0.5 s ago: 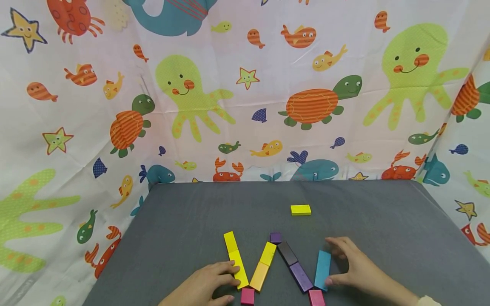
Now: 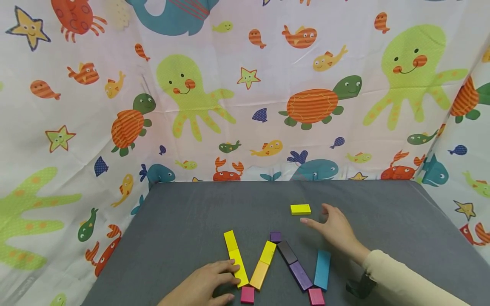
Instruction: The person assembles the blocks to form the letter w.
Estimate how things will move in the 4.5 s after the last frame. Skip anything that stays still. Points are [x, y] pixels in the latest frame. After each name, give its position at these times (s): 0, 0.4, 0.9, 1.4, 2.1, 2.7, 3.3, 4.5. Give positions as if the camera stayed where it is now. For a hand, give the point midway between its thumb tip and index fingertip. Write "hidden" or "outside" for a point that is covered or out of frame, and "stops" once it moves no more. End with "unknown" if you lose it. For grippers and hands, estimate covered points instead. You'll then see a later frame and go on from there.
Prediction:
yellow rectangular block: [300, 209] [300, 209] [299, 208] [299, 208] [305, 210] [322, 220] [329, 235] [326, 240]
right hand: [313, 213] [303, 211] [302, 210] [304, 210] [310, 212] [326, 220] [333, 235] [330, 240]

